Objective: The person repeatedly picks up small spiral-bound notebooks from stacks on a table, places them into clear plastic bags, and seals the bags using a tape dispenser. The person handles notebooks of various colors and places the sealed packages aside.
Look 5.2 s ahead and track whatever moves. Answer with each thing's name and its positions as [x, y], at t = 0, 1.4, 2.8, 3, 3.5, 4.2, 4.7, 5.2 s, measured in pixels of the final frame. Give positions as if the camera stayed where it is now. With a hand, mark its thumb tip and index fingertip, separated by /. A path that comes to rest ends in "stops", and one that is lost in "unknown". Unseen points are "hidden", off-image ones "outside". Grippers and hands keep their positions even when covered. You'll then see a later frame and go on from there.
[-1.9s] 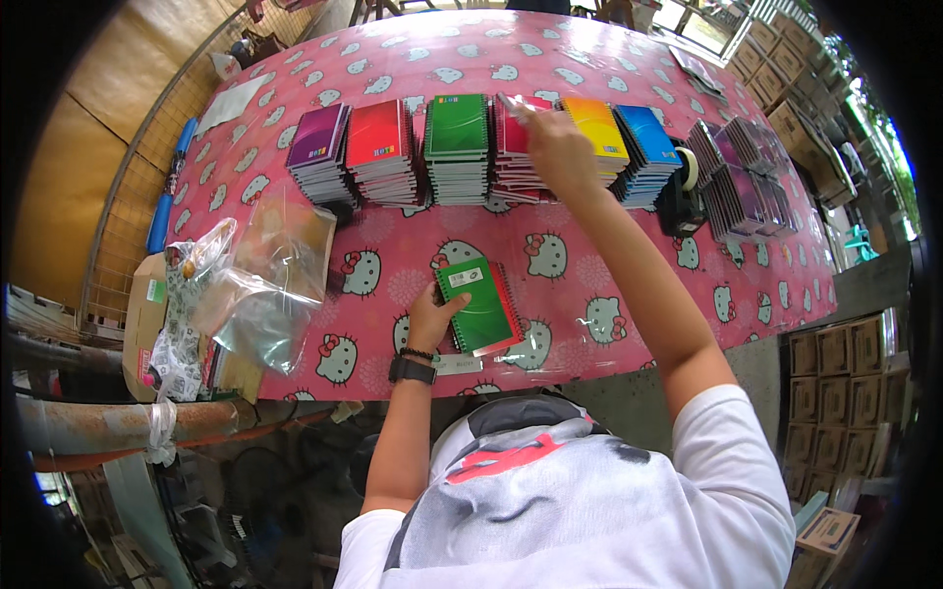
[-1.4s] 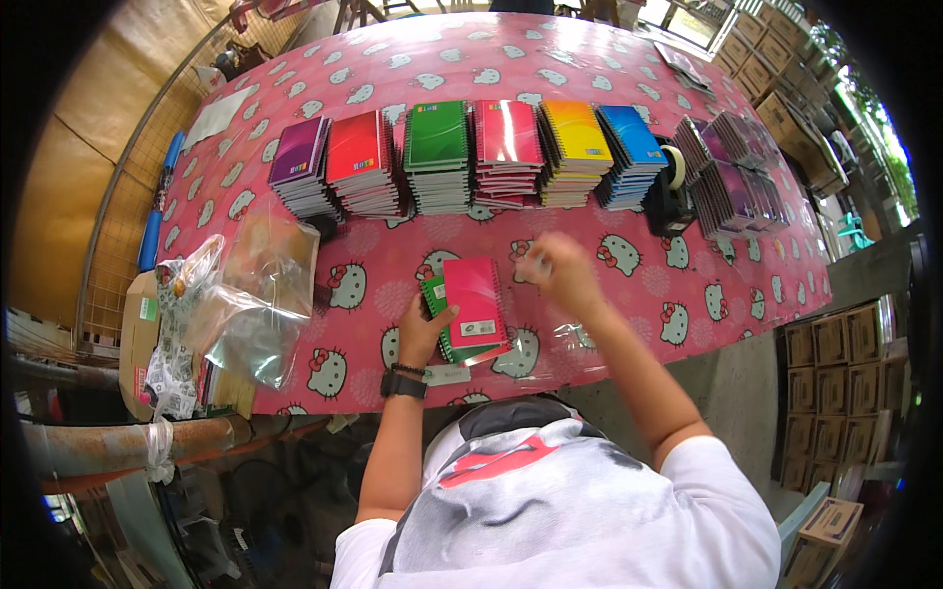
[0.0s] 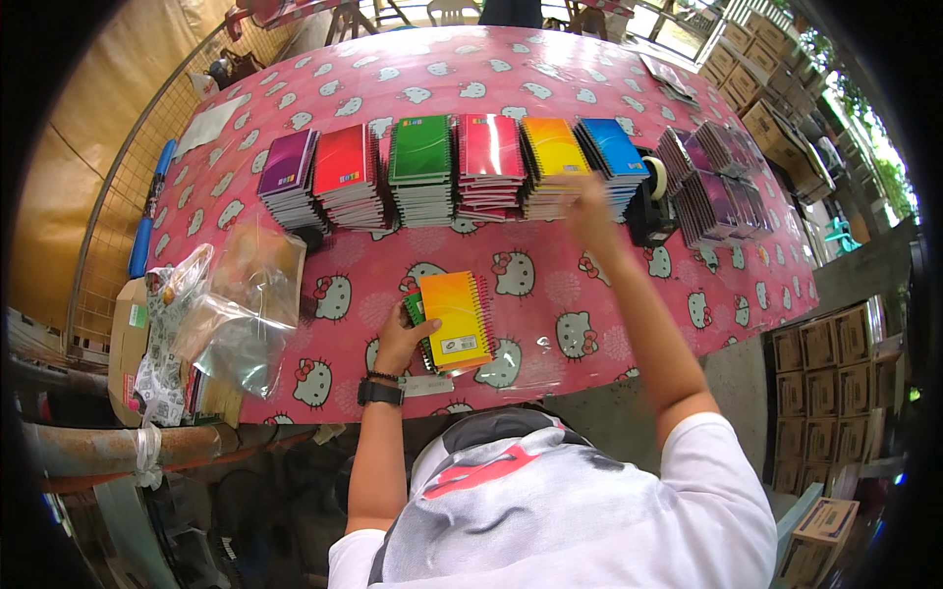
bundle of small spiral notebooks: [451, 322] [495, 307] [485, 293] [485, 293] [484, 293] [480, 290] [494, 290] [492, 289]
blue spiral notebook: [611, 147] [514, 325] [501, 289] [506, 290] [496, 292] [481, 286] [488, 288] [479, 289]
clear plastic wrapper: [519, 350] [519, 350] [542, 326] [526, 322] [498, 305] stops
left hand: [438, 320]/[423, 298] [482, 348]/[459, 271] [483, 285]/[444, 277] [475, 281]/[449, 274] [487, 298]/[464, 275] [475, 287]/[449, 273] [463, 285]/[456, 275] [467, 282]/[462, 271]
right hand: [564, 196]/[555, 177] [513, 343]/[518, 262] [576, 295]/[578, 287] [548, 303]/[549, 282] [512, 278]/[522, 263] [494, 292]/[509, 271] [503, 294]/[523, 263] [486, 293]/[502, 253]

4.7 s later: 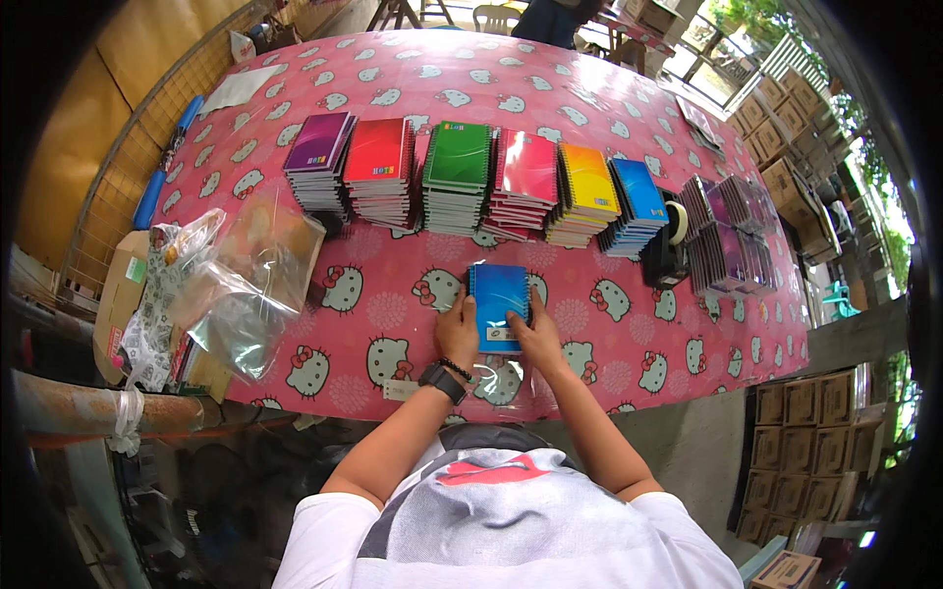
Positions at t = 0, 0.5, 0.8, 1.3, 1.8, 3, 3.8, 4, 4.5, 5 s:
left hand: [469, 298]/[463, 286] [474, 296]/[470, 283] [475, 294]/[475, 284] [427, 301]/[413, 285] [474, 332]/[477, 307] [486, 330]/[486, 287] [489, 332]/[495, 288] unknown
right hand: [508, 312]/[531, 284] [492, 309]/[513, 272] [495, 313]/[517, 274] [496, 317]/[515, 277] [484, 303]/[498, 298] [485, 355]/[496, 283] [675, 251]/[688, 248] [683, 263]/[693, 254] [512, 294]/[523, 284] [536, 347]/[535, 320]

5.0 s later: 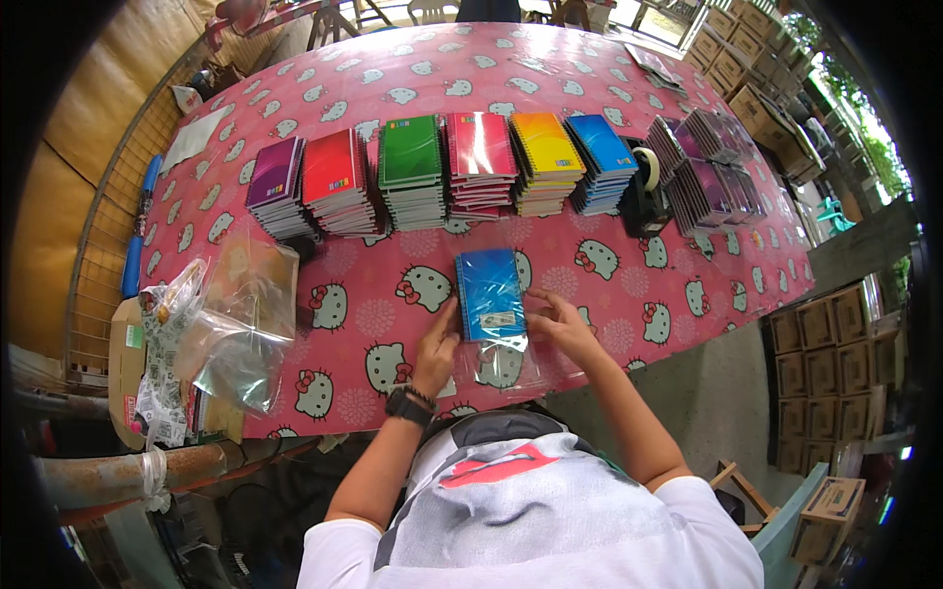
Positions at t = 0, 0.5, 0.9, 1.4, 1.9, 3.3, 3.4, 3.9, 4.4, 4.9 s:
bundle of small spiral notebooks: [491, 294] [497, 297] [499, 308] [501, 320] [507, 320] [495, 311] [495, 311] [488, 314] [494, 313] [497, 310]
left hand: [462, 333]/[450, 294] [500, 333]/[468, 278] [475, 317]/[470, 283] [474, 319]/[443, 276] [496, 344]/[489, 342] [453, 356]/[495, 316] [455, 355]/[496, 317] [454, 362]/[489, 322] [455, 354]/[496, 320] [466, 366]/[503, 320]
right hand: [530, 322]/[525, 296] [522, 330]/[521, 267] [521, 301]/[512, 279] [547, 304]/[537, 274] [562, 324]/[558, 309] [528, 280]/[512, 272] [544, 263]/[534, 263] [647, 194]/[651, 203] [665, 213]/[664, 213] [518, 269]/[529, 274]

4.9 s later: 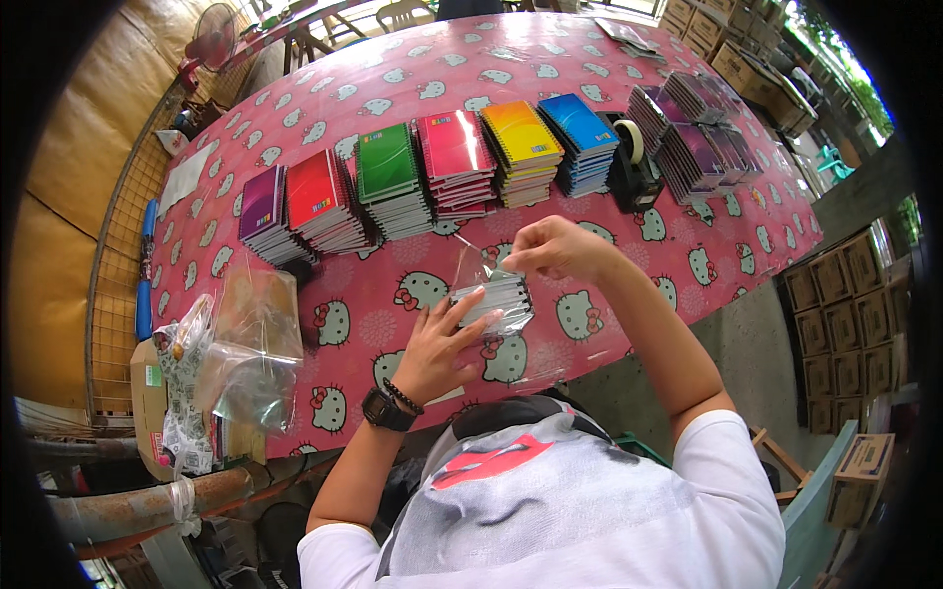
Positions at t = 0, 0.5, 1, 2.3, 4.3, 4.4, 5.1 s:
bundle of small spiral notebooks: [492, 306] [494, 308] [489, 305] [488, 313] [489, 309] [487, 309] [544, 276]
clear plastic wrapper: [489, 294] [493, 295] [489, 293] [487, 310] [489, 309] [487, 309] [544, 276]
left hand: [469, 366]/[498, 315] [480, 358]/[490, 305] [484, 349]/[476, 301] [488, 327]/[479, 301] [517, 354]/[502, 294] [518, 353]/[502, 294] [536, 317]/[474, 237]
right hand: [505, 263]/[518, 266] [531, 245]/[553, 243] [513, 271]/[521, 272] [502, 335]/[503, 307] [487, 297]/[495, 269] [486, 296]/[498, 267] [562, 323]/[551, 302]

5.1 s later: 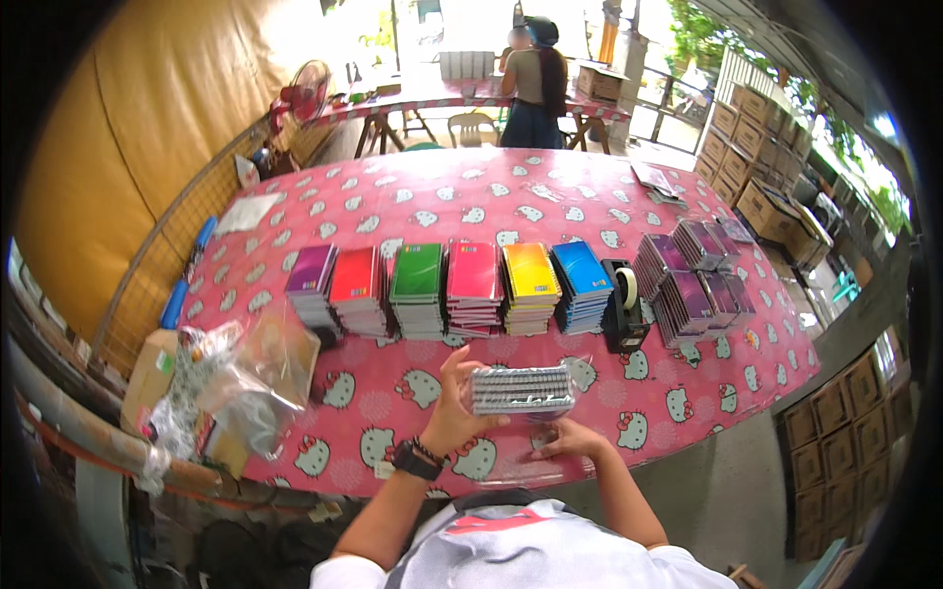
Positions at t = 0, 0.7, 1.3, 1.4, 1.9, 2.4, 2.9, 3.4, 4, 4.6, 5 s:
bundle of small spiral notebooks: [522, 393] [530, 416] [526, 402] [529, 404] [527, 411] [532, 403] [533, 407] [530, 405] [541, 400] [530, 411] [531, 406]
clear plastic wrapper: [522, 393] [531, 413] [528, 397] [530, 399] [529, 404] [534, 397] [535, 402] [531, 401] [542, 396] [531, 407] [532, 402]
left hand: [509, 426]/[473, 350] [531, 455]/[499, 376] [507, 452]/[505, 401] [505, 450]/[509, 401] [504, 457]/[535, 411] [504, 449]/[539, 408] [504, 452]/[538, 407] [501, 458]/[536, 409] [540, 420]/[543, 398] [514, 398]/[512, 368] [524, 403]/[521, 374]
right hand: [537, 441]/[531, 422] [545, 458]/[562, 386] [560, 432]/[547, 402] [558, 433]/[540, 404] [561, 453]/[528, 429] [642, 317]/[645, 321] [619, 343]/[615, 353] [528, 406]/[550, 391] [572, 405]/[576, 389] [536, 398]/[537, 382] [539, 404]/[535, 382]

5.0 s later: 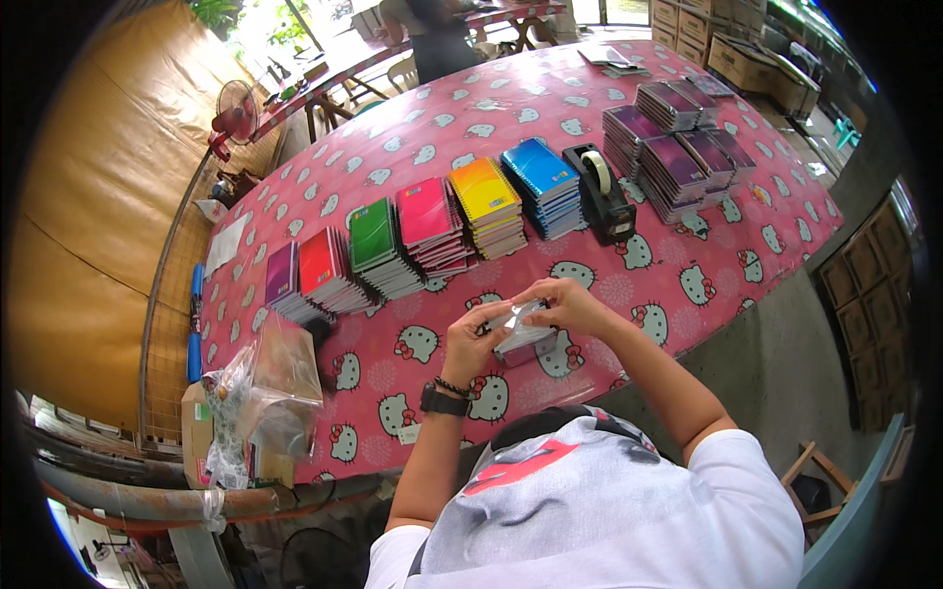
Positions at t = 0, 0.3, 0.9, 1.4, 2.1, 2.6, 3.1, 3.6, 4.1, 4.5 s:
bundle of small spiral notebooks: [522, 330] [528, 339] [517, 331] [520, 335] [515, 340] [523, 333] [514, 345] [570, 270] [622, 119] [641, 113]
clear plastic wrapper: [522, 325] [527, 338] [517, 331] [520, 335] [515, 340] [523, 333] [514, 345] [570, 270] [622, 119] [641, 113]
left hand: [511, 330]/[501, 299] [526, 364]/[519, 325] [516, 336]/[516, 322] [526, 350]/[505, 317] [545, 375]/[528, 332] [547, 380]/[534, 324] [535, 379]/[514, 317] [568, 269]/[545, 239] [623, 112]/[599, 127] [626, 118]/[606, 127]
right hand: [529, 325]/[519, 304] [542, 370]/[527, 327] [520, 340]/[529, 329] [516, 321]/[515, 302] [615, 209]/[620, 213] [530, 284]/[546, 288] [525, 325]/[528, 330] [648, 305]/[650, 294] [681, 305]/[683, 294] [681, 299]/[683, 288]

